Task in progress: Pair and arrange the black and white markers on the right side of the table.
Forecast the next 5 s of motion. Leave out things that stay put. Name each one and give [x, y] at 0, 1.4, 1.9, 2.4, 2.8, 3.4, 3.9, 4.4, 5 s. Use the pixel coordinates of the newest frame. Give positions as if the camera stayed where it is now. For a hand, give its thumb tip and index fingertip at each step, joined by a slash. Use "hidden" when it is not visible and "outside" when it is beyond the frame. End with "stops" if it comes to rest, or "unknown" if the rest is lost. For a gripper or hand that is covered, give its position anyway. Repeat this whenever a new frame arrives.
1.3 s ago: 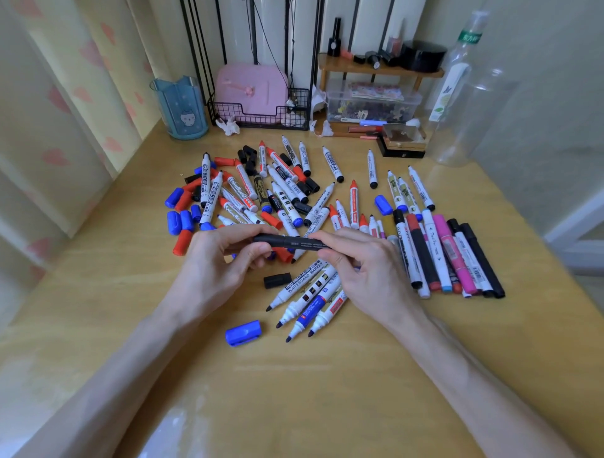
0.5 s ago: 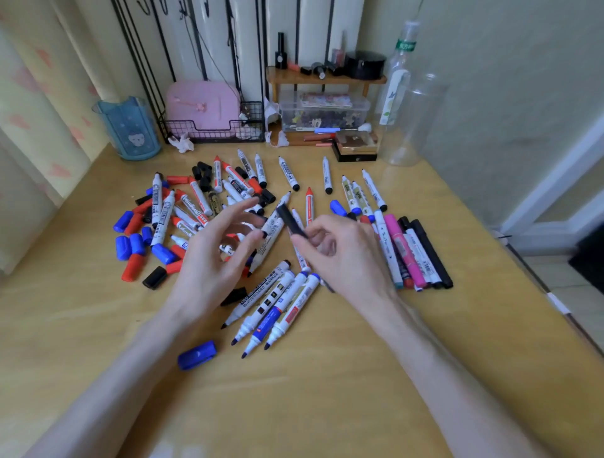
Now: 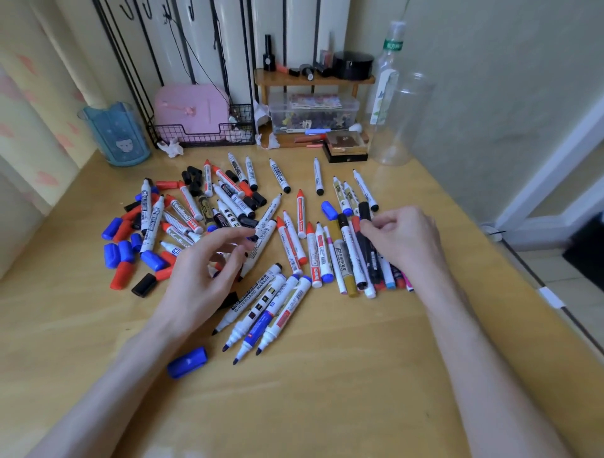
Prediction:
white marker with red logo: [365, 190] [353, 169] [284, 233] [274, 244] [275, 246] [259, 260] [262, 258] [265, 246] [275, 244]
glossy black marker cap: [229, 300] [229, 300] [216, 273] [224, 253] [227, 256] [217, 263] [224, 261] [225, 259] [207, 286]
left hand: [239, 248]/[254, 233] [240, 259]/[242, 265] [215, 280]/[209, 276] [222, 262]/[223, 255] [223, 266]/[226, 257] [225, 269]/[229, 263] [229, 262]/[233, 262] [215, 257]/[218, 278] [215, 293]/[217, 280]
right hand: [363, 219]/[374, 231] [355, 176]/[360, 177] [291, 238]/[282, 230] [297, 244]/[279, 239] [299, 247]/[279, 239] [283, 263]/[261, 244] [279, 259]/[265, 241] [294, 241]/[278, 230] [291, 246]/[284, 231]

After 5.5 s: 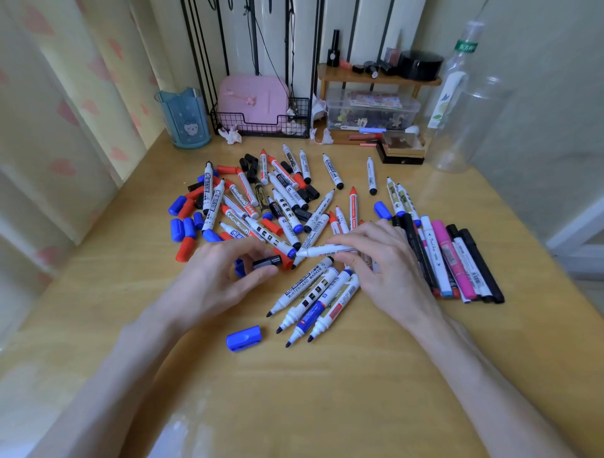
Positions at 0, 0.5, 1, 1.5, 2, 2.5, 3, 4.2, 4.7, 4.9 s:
white marker with red logo: [328, 250] [346, 239] [323, 252] [318, 254] [313, 257] [316, 254] [325, 247] [322, 243] [315, 248] [315, 247]
glossy black marker cap: [267, 263] [265, 263] [271, 265] [272, 260] [278, 259] [280, 253] hidden [271, 277] stops
black marker cap: [205, 261] [205, 261] [205, 261] [205, 261] [205, 261] [205, 261] [205, 261] [205, 263] [227, 241] [265, 257]
left hand: [274, 270]/[275, 257] [274, 272]/[273, 258] [282, 278]/[278, 263] [284, 269]/[284, 253] [287, 263]/[288, 253] [287, 255]/[292, 249] [281, 247]/[286, 259] [219, 247]/[218, 244] [232, 252]/[222, 244] [268, 267]/[263, 256]
right hand: [340, 254]/[332, 239] [357, 245]/[350, 233] [338, 253]/[328, 240] [332, 256]/[324, 242] [327, 260]/[317, 245] [324, 257]/[316, 242] [332, 256]/[329, 237] [342, 246]/[333, 230] [328, 253]/[323, 235] [328, 252]/[321, 233]

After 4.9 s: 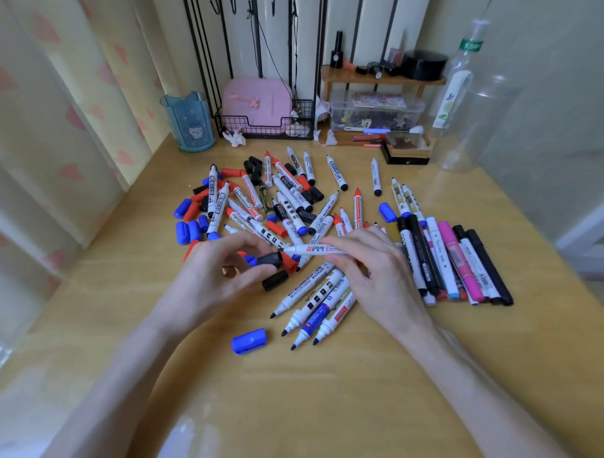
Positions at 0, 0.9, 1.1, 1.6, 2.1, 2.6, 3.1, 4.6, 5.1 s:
white marker with red logo: [319, 249] [316, 258] [316, 257] [316, 251] [312, 252] [310, 245] [321, 241] [324, 249] [398, 224]
black marker cap: [269, 260] [281, 260] [282, 257] [270, 252] [228, 262] stops
slim black marker cap: [200, 189] [200, 189] [200, 189] [200, 189] [200, 189] [200, 190] [199, 191] [293, 247] [385, 196]
left hand: [272, 270]/[267, 259] [283, 265]/[286, 256] [281, 262]/[287, 255] [280, 259]/[282, 247] [237, 262]/[235, 253] [199, 201]/[193, 191] [198, 195]/[186, 194] [291, 247]/[299, 238] [326, 232]/[330, 207]
right hand: [332, 255]/[326, 235] [327, 262]/[320, 244] [329, 262]/[323, 243] [331, 255]/[324, 237] [326, 258]/[320, 241] [321, 252]/[316, 233] [330, 247]/[328, 230] [339, 252]/[334, 235] [392, 227]/[398, 211]

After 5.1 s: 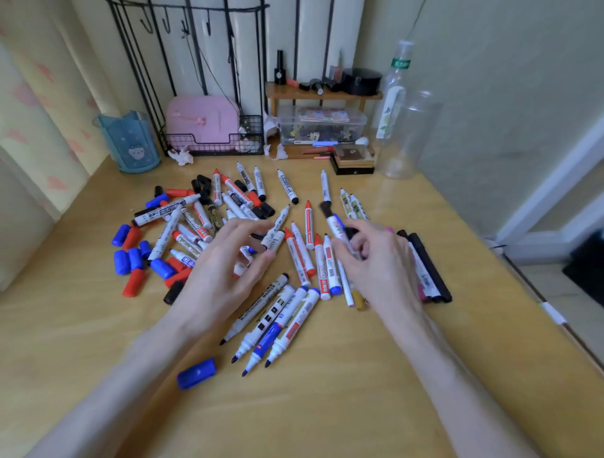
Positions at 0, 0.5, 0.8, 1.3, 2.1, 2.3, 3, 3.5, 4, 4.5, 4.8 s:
white marker with red logo: [342, 235] [379, 248] [384, 243] hidden hidden hidden hidden hidden hidden hidden hidden
slim black marker cap: [327, 210] [370, 227] [372, 227] hidden hidden hidden hidden hidden hidden hidden hidden
white marker with black loop print: [326, 185] [326, 185] [326, 185] [326, 185] [326, 185] [326, 185] [277, 181] [270, 166] [271, 187] [288, 221] [291, 222]
white marker with blue end: [165, 235] [165, 235] [165, 235] [165, 235] [165, 235] [165, 235] hidden hidden [161, 234] [157, 222] [119, 199]
gold-patterned marker with blue end: [347, 205] [347, 205] [347, 205] [347, 205] [310, 211] [297, 212] stops
yellow-labelled marker with blue end: [359, 208] [359, 208] [359, 208] [359, 208] [317, 205] [304, 207] stops
left hand: [270, 251]/[273, 225] [283, 246]/[293, 237] [281, 245]/[292, 236] [282, 234]/[293, 229] [260, 215]/[270, 209] [255, 212]/[264, 205] [214, 200]/[224, 194] [172, 196]/[183, 190] [148, 230]/[152, 219] [149, 236]/[151, 244] [114, 221]/[115, 226]
right hand: [337, 238]/[341, 222] [369, 240]/[379, 229] [373, 232]/[381, 227] [363, 217]/[370, 208] [308, 197]/[322, 198] [297, 202]/[310, 202] [271, 180]/[286, 185] [268, 171]/[281, 186] [276, 202]/[284, 203] [295, 240]/[295, 228] [298, 240]/[298, 228]

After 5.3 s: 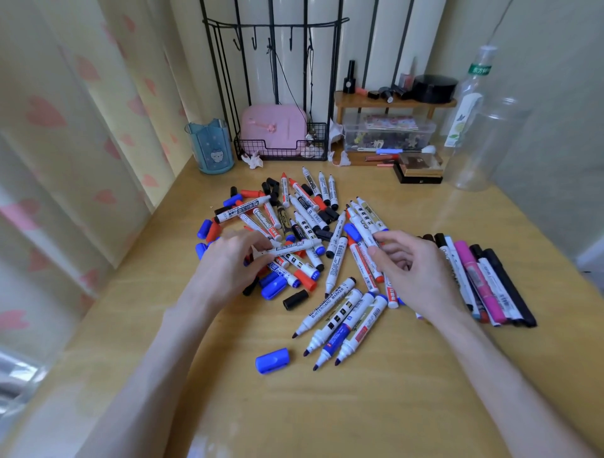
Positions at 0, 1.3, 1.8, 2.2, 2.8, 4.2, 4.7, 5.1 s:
glossy black marker cap: [295, 299] [301, 264] [310, 265] [305, 259] [286, 269] [291, 302] stops
black marker cap: [250, 287] hidden hidden hidden hidden [279, 275] [294, 267] [277, 270]
white marker with black loop print: [361, 229] [361, 254] [352, 259] [339, 257] [358, 240] [320, 269] [317, 268] [321, 262]
left hand: [270, 257]/[266, 249] [306, 271]/[303, 262] [312, 266]/[316, 259] [305, 260]/[308, 260] [286, 269]/[290, 272] [272, 282]/[268, 276] [285, 269]/[294, 268] [270, 275]/[271, 269]
right hand: [371, 248]/[371, 237] [367, 264]/[356, 251] [371, 270]/[351, 250] [373, 265]/[348, 245] [407, 246]/[382, 226] [357, 273]/[338, 253] [358, 274]/[338, 255] [353, 265]/[343, 251]

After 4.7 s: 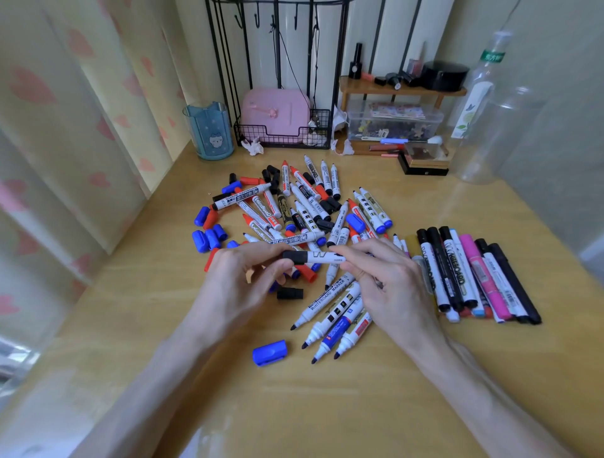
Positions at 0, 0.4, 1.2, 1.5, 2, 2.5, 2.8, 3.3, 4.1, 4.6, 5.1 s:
black marker cap: [294, 257] [276, 260] [242, 275] [245, 277] [248, 281] [252, 284] [252, 284] [252, 284] [252, 284] hidden hidden
white marker with black loop print: [327, 257] [333, 251] [332, 259] [341, 251] [378, 229] [382, 228] [359, 236] [353, 242] [356, 236] [355, 239] [350, 246]
dark grey marker cap: [333, 203] [333, 203] [333, 203] [333, 203] [333, 203] [332, 209] [314, 233] [309, 243] [309, 227] [312, 235] [316, 244]
left hand: [285, 259]/[294, 259] [269, 264]/[270, 259] [245, 282]/[226, 281] [256, 275]/[229, 275] [323, 215]/[328, 211] [326, 210]/[327, 205] [314, 237]/[315, 228] [312, 248]/[316, 235] [305, 236]/[302, 228] [305, 240]/[313, 233] [316, 246]/[322, 239]
right hand: [359, 266]/[340, 246] [355, 257]/[345, 242] [348, 265]/[339, 251] [354, 259]/[348, 244] [390, 241]/[389, 227] [396, 240]/[394, 224] [380, 243]/[372, 230] [376, 248]/[366, 232] [381, 245]/[372, 229] [382, 247]/[370, 230] [371, 254]/[359, 235]

